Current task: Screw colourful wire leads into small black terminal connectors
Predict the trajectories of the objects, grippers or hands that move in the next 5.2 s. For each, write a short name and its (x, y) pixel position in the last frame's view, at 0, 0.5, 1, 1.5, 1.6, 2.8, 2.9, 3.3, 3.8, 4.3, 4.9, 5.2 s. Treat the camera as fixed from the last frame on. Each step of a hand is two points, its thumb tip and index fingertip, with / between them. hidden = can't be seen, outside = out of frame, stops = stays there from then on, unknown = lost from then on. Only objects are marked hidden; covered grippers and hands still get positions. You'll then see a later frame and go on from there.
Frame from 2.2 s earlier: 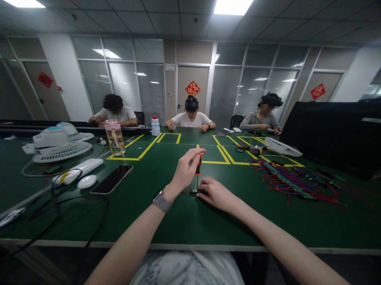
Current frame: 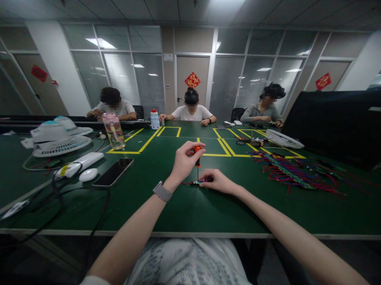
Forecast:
left hand: (205, 150)/(205, 147) (202, 147)/(204, 143) (202, 147)/(206, 142) (200, 147)/(206, 140) (203, 149)/(206, 143) (200, 147)/(205, 143) (197, 146)/(205, 141) (203, 149)/(205, 145) stops

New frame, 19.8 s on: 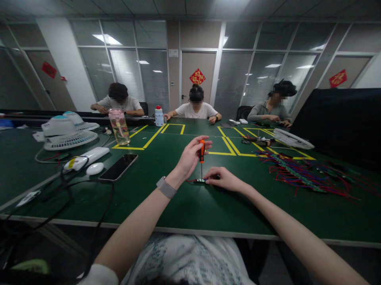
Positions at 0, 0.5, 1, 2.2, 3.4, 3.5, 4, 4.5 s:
left hand: (203, 143)/(210, 139) (212, 155)/(216, 142) (211, 152)/(214, 145) (210, 152)/(215, 145) (215, 156)/(216, 148) (212, 154)/(217, 146) (216, 158)/(216, 151) (220, 160)/(217, 153)

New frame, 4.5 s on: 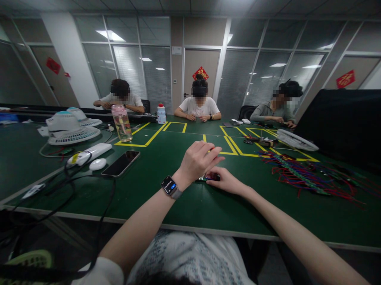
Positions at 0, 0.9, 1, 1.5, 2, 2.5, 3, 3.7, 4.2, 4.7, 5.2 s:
left hand: (222, 159)/(220, 151) (219, 156)/(223, 147) (216, 154)/(224, 145) (216, 150)/(220, 146) (220, 150)/(220, 147) (213, 145)/(217, 142) (212, 145)/(218, 139) (212, 146)/(217, 139) (211, 145)/(217, 138) (214, 147)/(217, 142) (210, 147)/(216, 141)

